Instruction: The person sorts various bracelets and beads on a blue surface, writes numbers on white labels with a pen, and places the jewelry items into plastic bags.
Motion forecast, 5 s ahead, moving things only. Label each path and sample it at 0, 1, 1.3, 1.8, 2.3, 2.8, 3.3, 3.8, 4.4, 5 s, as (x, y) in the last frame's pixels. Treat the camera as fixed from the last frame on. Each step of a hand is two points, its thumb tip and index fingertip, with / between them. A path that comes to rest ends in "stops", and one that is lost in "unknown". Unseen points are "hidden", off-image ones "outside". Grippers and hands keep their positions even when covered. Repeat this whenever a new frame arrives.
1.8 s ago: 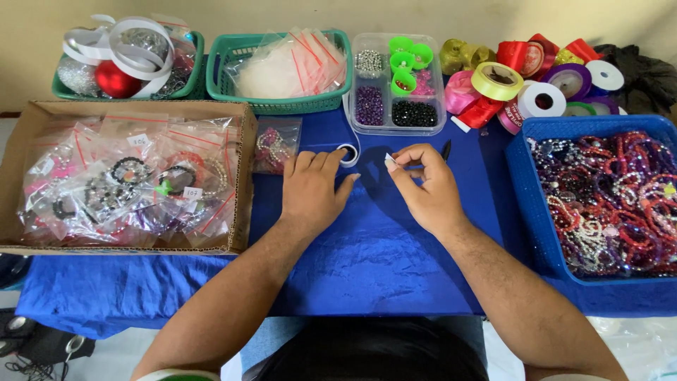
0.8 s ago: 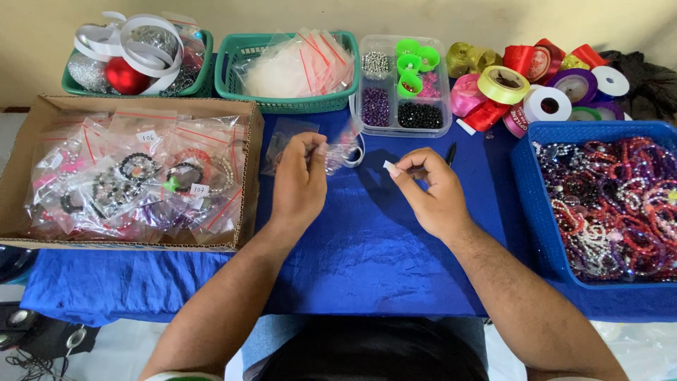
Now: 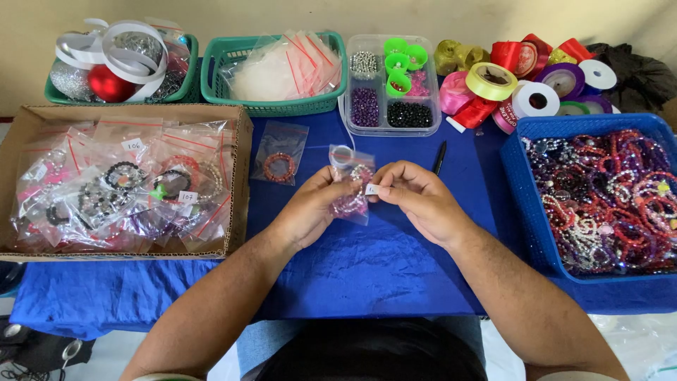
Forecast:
white label roll: (341, 157) (341, 157) (341, 157) (341, 157) (341, 157) (341, 157) (341, 157) (341, 157) (356, 174) (368, 193)
small white numbered label: (372, 189) (369, 188) (368, 188) (364, 184) (363, 186) (309, 170) (225, 167) (131, 163) stops
zip bag with pink and silver bracelets: (351, 186) (367, 183) (368, 183) (365, 181) (365, 183) (313, 164) (130, 169) stops
left hand: (352, 181)/(359, 175) (352, 197)/(361, 171) (355, 195)/(361, 170) (355, 189)/(358, 168) (355, 191)/(358, 169) (312, 172)/(305, 151) (135, 169)/(83, 137) (344, 185)/(339, 159) (356, 190)/(350, 178) (366, 209)/(367, 183)
right hand: (385, 193)/(385, 189) (374, 193)/(381, 188) (374, 193)/(382, 186) (380, 183)/(404, 158) (375, 192)/(395, 158) (390, 183)/(411, 153) (401, 164)/(419, 140) (424, 165)/(440, 144) (421, 174)/(418, 161) (385, 204)/(382, 184)

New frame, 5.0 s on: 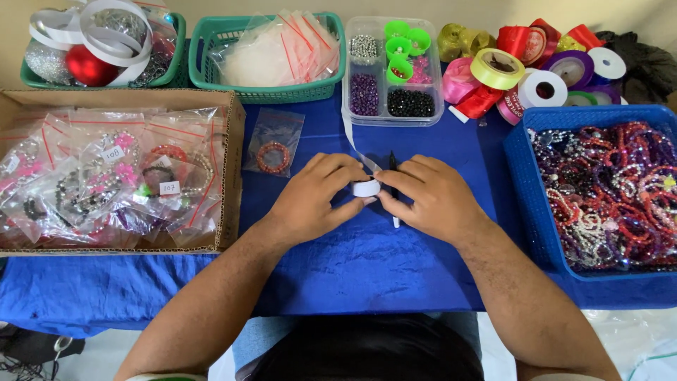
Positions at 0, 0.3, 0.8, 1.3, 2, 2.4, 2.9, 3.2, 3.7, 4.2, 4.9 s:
white label roll: (366, 187) (367, 182) (364, 173) (363, 177) (361, 177) (362, 178) (361, 178) (361, 177) (360, 178) (361, 177) (355, 166)
black pen with white end: (394, 187) (394, 187) (402, 165) (443, 204) (425, 210) (424, 212) (426, 211) (426, 210) (429, 210) (430, 211) (441, 172)
left hand: (363, 204)/(365, 176) (360, 195)/(366, 173) (359, 189)/(360, 164) (355, 190)/(361, 166) (356, 190)/(362, 167) (357, 191)/(361, 168) (356, 192)/(362, 167) (355, 191)/(361, 167) (355, 190)/(361, 168) (354, 190)/(360, 167) (349, 182)/(354, 166)
right hand: (383, 199)/(380, 178) (387, 194)/(386, 174) (410, 185)/(405, 149) (409, 188)/(402, 172) (387, 197)/(387, 188) (387, 199)/(388, 190) (388, 196)/(388, 188) (388, 197)/(389, 189) (393, 195)/(393, 187) (393, 197)/(393, 189) (445, 162)/(439, 139)

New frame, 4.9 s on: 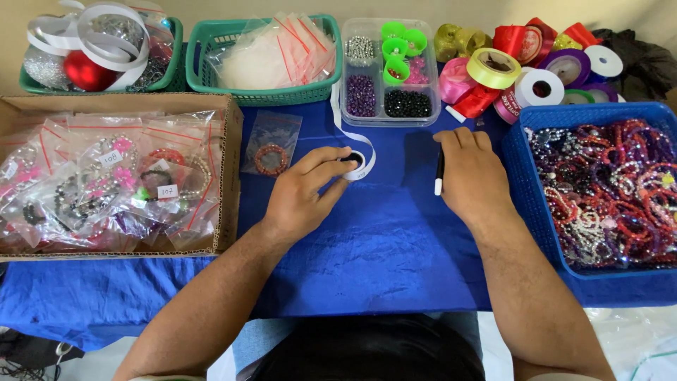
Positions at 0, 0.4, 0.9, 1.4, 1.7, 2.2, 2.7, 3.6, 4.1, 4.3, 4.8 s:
white label roll: (353, 164) (361, 169) (363, 173) (363, 171) (364, 171) (365, 169) (342, 151) (317, 173) (324, 164) (327, 164) hidden
black pen with white end: (439, 169) (447, 156) stops
small white numbered label: hidden hidden (365, 177) (365, 176) (368, 174) (372, 171) (369, 174) (383, 161) (385, 162) stops
left hand: (348, 181)/(352, 165) (349, 185)/(358, 172) (355, 191)/(358, 169) (358, 192)/(358, 168) (359, 194)/(359, 169) (360, 189)/(358, 168) (343, 167)/(341, 147) (322, 176)/(306, 174) (334, 168)/(324, 149) (334, 170)/(334, 131) (323, 173)/(319, 158)
right hand: (444, 160)/(438, 137) (436, 161)/(435, 144) (365, 188)/(378, 165) (367, 184)/(378, 167) (368, 184)/(378, 167) (371, 181)/(385, 170) (369, 185)/(379, 177) (381, 172)/(392, 170) (381, 171)/(395, 168) stops

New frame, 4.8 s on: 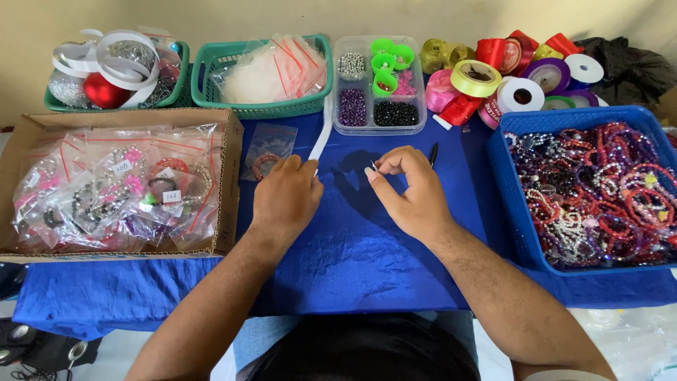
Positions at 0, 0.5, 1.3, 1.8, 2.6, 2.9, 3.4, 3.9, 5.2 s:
small white numbered label: (374, 165) (375, 166) (377, 164) (374, 168) (360, 185) (360, 184) (355, 186) (357, 183) hidden
zip bag with red bracelet: (269, 155) (269, 155) (269, 155) (298, 157) (353, 192) (350, 194) (355, 185) (360, 186) hidden
left hand: (316, 179)/(312, 166) (325, 159)/(323, 148) (324, 158)/(334, 124) (298, 171)/(290, 174) (345, 180)/(355, 181) (344, 185)/(354, 180) (348, 188)/(348, 179) (351, 189)/(352, 182) (166, 184)/(145, 153)
right hand: (371, 175)/(384, 172) (373, 174)/(387, 173) (373, 175)/(388, 170) (374, 175)/(387, 172) (363, 188)/(369, 176) (361, 186)/(369, 173) (377, 167)/(379, 156) (367, 183)/(379, 148) (379, 174)/(380, 156)

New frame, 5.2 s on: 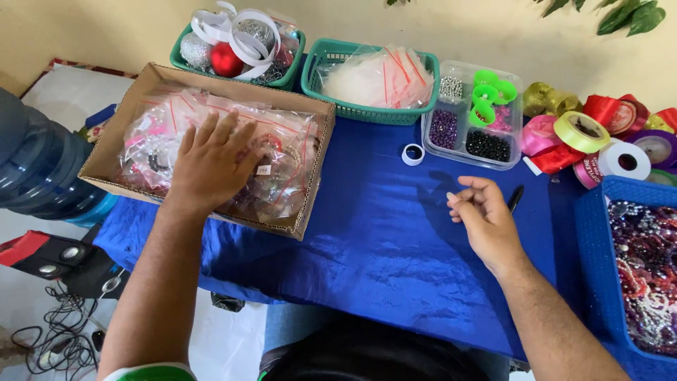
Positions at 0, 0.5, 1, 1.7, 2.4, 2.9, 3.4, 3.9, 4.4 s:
small white and pink bead ring: hidden hidden hidden hidden (630, 194) (460, 216) (437, 206) (440, 211) (442, 212)
left hand: (260, 155)/(250, 123) (294, 143)/(284, 112) (449, 230)/(436, 183) (441, 228)/(429, 182) (443, 228)/(433, 182) (423, 210)/(420, 182) (417, 208)/(416, 186) (385, 100)/(374, 93) (385, 104)/(369, 95)
right hand: (456, 200)/(460, 182) (445, 202)/(453, 187) (460, 196)/(467, 186) (623, 209)/(625, 202) (632, 199)/(648, 204) (473, 219)/(480, 218) (441, 207)/(454, 210) (451, 213)/(453, 209) (464, 202)/(474, 202)

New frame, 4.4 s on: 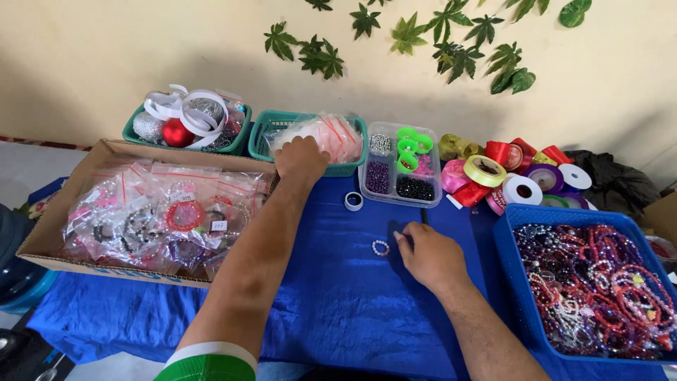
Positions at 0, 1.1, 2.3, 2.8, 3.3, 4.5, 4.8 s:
black pen with white end: (423, 216) (423, 216) (446, 217) (449, 228) stops
small white and pink bead ring: (381, 248) (381, 248) (381, 248) (381, 248) hidden (386, 243) (366, 246)
left hand: (324, 157)/(310, 150) (369, 247)/(341, 253) (367, 252)/(366, 226) (373, 262)/(364, 230) (375, 272)/(367, 237) (369, 272)/(357, 236) (372, 273)/(360, 237)
right hand: (398, 238)/(408, 236) (369, 264)/(375, 244) (445, 228)/(460, 233) (386, 256)/(386, 242) (370, 277)/(357, 244) (393, 247)/(395, 238) (379, 248)/(377, 239)

